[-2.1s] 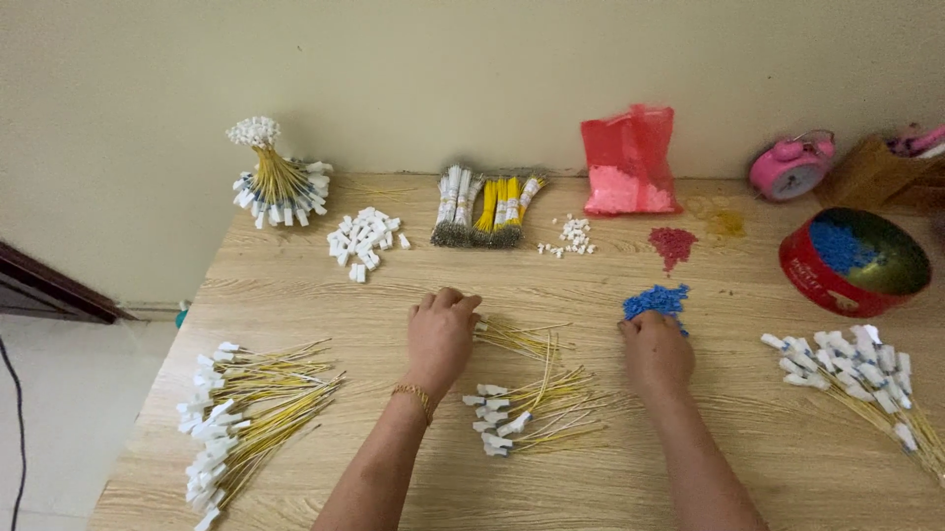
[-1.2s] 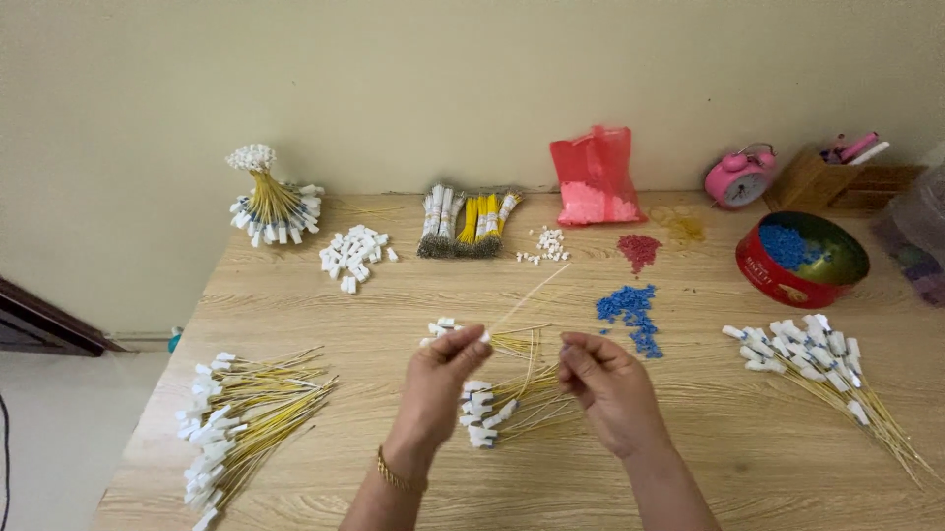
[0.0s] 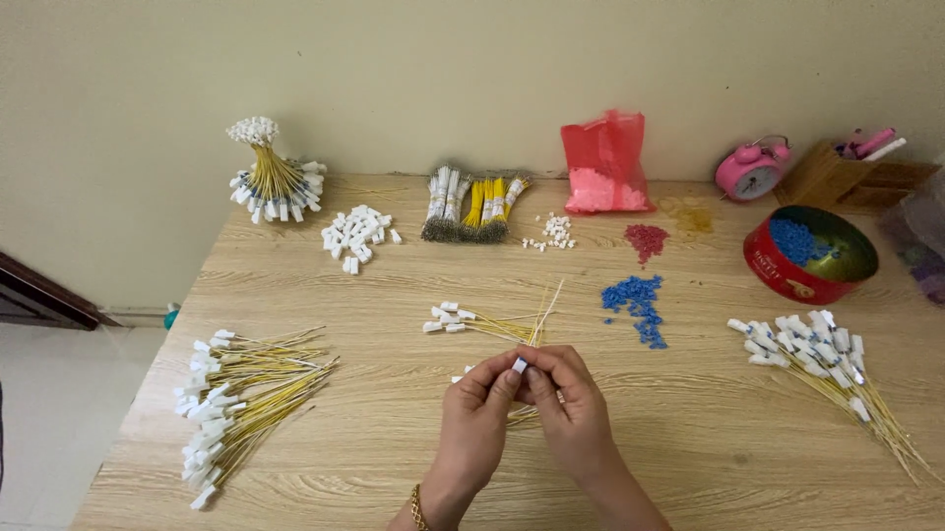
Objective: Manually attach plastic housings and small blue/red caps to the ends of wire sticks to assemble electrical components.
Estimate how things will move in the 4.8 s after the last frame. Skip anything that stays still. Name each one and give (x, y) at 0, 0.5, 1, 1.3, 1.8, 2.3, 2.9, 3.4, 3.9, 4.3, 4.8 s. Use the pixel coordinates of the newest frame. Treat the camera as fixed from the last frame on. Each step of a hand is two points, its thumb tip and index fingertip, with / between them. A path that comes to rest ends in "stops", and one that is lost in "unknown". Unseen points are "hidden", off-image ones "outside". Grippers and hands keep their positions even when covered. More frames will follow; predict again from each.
wire with white housing: (534, 336) (524, 376) hidden hidden hidden hidden hidden hidden hidden hidden hidden
wire with white housing: hidden hidden hidden hidden (524, 313) (532, 339) (512, 376) hidden hidden hidden hidden
wire with white housing: hidden hidden hidden hidden hidden hidden hidden hidden (497, 271) (533, 316) (537, 333)
left hand: (516, 373)/(526, 355) (503, 377)/(507, 367) (457, 311)/(465, 292) (450, 308)/(455, 300) (507, 355)/(508, 340) (520, 378)/(523, 363) (497, 390)/(491, 356) (479, 309)/(479, 298) (477, 304)/(479, 300) (518, 357)/(526, 350) (522, 376)/(528, 361)
right hand: (529, 372)/(516, 356) (596, 332)/(598, 318) (609, 319)/(616, 322) (606, 328)/(609, 317) (536, 352)/(534, 338) (533, 379)/(521, 355) (604, 315)/(613, 310) (620, 305)/(629, 309) (610, 308)/(622, 312) (536, 353)/(535, 332) (532, 368)/(522, 355)

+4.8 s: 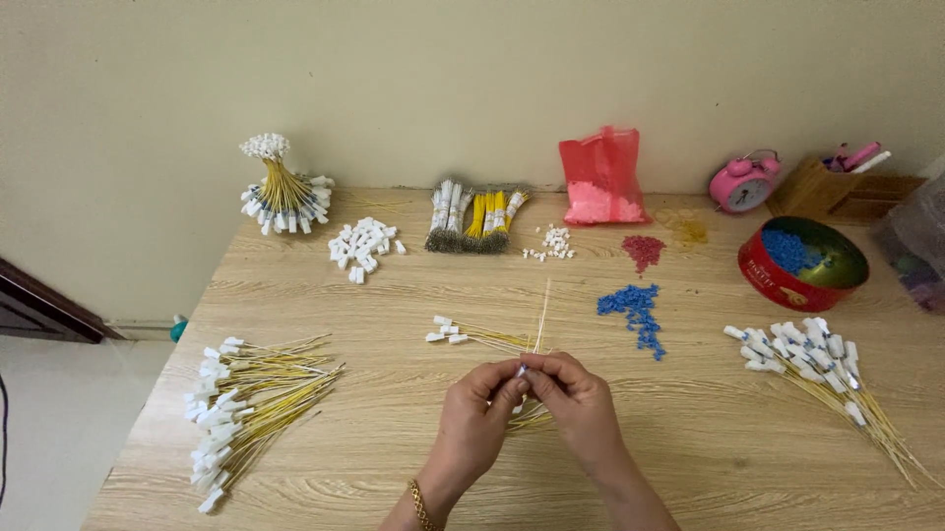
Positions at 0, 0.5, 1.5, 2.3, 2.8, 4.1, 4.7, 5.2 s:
wire with white housing: hidden hidden hidden (533, 315) (545, 333) (543, 342) (542, 357) hidden
left hand: (523, 382)/(528, 368) (519, 376)/(520, 367) (434, 329)/(441, 321) (487, 352)/(493, 342) (511, 376)/(520, 359) (529, 390)/(535, 371) (510, 382)/(512, 370) (450, 361)/(448, 345)
right hand: (532, 375)/(522, 362) (536, 388)/(525, 364) (631, 348)/(642, 351) (557, 366)/(552, 354) (552, 371)/(542, 357) (537, 380)/(534, 364) (578, 365)/(576, 349) (646, 351)/(661, 355)

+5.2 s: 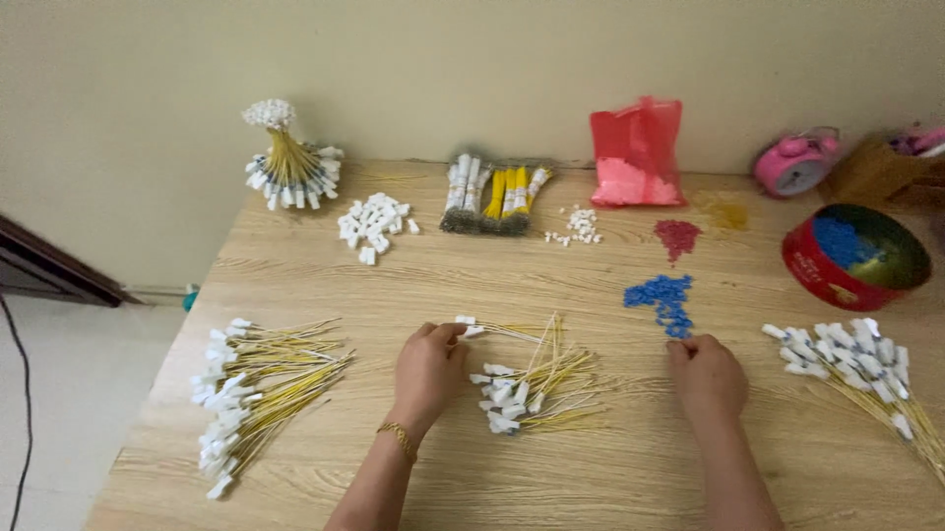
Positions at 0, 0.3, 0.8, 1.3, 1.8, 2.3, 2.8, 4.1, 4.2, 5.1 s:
wire with white housing: hidden hidden (509, 328) (552, 309) (553, 339) (562, 349) hidden hidden hidden hidden
wire with white housing: hidden hidden hidden hidden (488, 331) (488, 331) (507, 326) (520, 336) (523, 357) (564, 345)
left hand: (462, 346)/(462, 329) (466, 322)/(461, 306) (471, 322)/(471, 313) (515, 358)/(521, 343) (536, 393)/(541, 372) (524, 377)/(524, 357) (466, 340)/(469, 320) (505, 357)/(511, 340) (512, 364)/(519, 349) (538, 383)/(543, 362)
right hand: (673, 343)/(689, 349) (670, 345)/(676, 349) (622, 352)/(613, 338) (555, 357)/(546, 347) (546, 378)/(536, 362) (564, 376)/(556, 352) (700, 353)/(717, 361) (551, 362)/(542, 351) (548, 358)/(538, 349) (557, 366)/(548, 355)

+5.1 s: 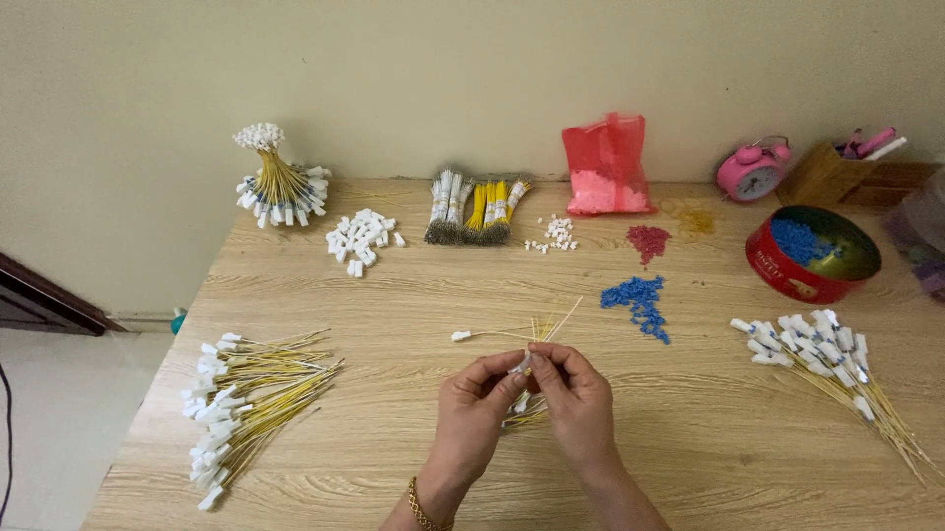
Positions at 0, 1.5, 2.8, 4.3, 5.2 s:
wire with white housing: (493, 333) (495, 333) (544, 344) hidden hidden
left hand: (521, 378)/(525, 358) (460, 343)/(458, 331) (519, 368)/(518, 366) (482, 372)/(488, 359) (500, 381)/(500, 353)
right hand: (538, 361)/(530, 352) (666, 342)/(673, 347) (533, 374)/(526, 354) (539, 400)/(518, 357) (540, 422)/(540, 409)

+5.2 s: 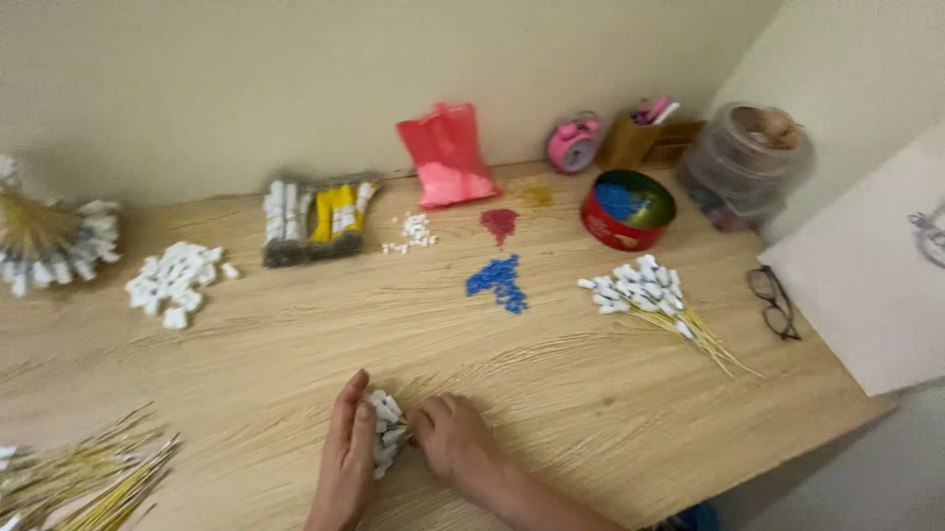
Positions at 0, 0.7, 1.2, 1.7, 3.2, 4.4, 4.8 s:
bunch of yellow wires with white housings: (74, 475) (74, 524) (60, 493) (283, 385) (330, 340) stops
bunch of wires with blue-capped white housings: (405, 431) (532, 368) (618, 326) stops
wire with white housing: hidden hidden hidden hidden (365, 386) (414, 386) (414, 427)
left hand: (364, 407)/(363, 376) outside/(103, 463) (129, 473)/(128, 431) (326, 380)/(329, 351) (344, 437)/(345, 422) (396, 432)/(404, 417) (385, 442)/(386, 436)

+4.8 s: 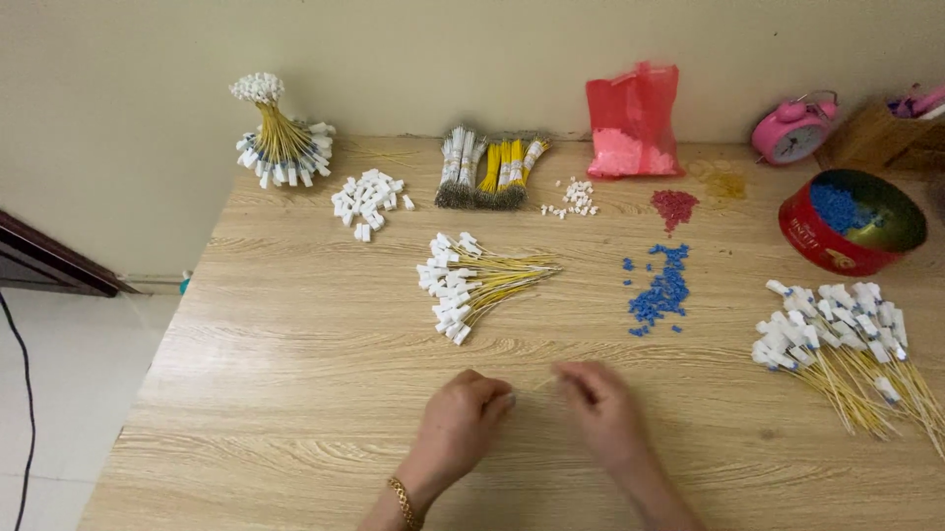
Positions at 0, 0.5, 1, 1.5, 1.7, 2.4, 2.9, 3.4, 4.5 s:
wire with white housing: hidden hidden hidden hidden (492, 313) (541, 338) (555, 338) (530, 381) hidden
left hand: (506, 395)/(506, 390) (469, 321)/(466, 300) (449, 318)/(447, 315) (459, 319)/(453, 303) (471, 325)/(466, 308) (525, 380)/(519, 371) (528, 380)/(530, 366) (497, 394)/(489, 375) (497, 354)/(496, 334)
right hand: (570, 382)/(564, 366) (648, 347)/(654, 336) (634, 333)/(640, 332) (598, 350)/(594, 340) (582, 349)/(576, 339) (534, 366)/(527, 355) (543, 387)/(530, 361) (634, 342)/(648, 344) (540, 354)/(533, 339)

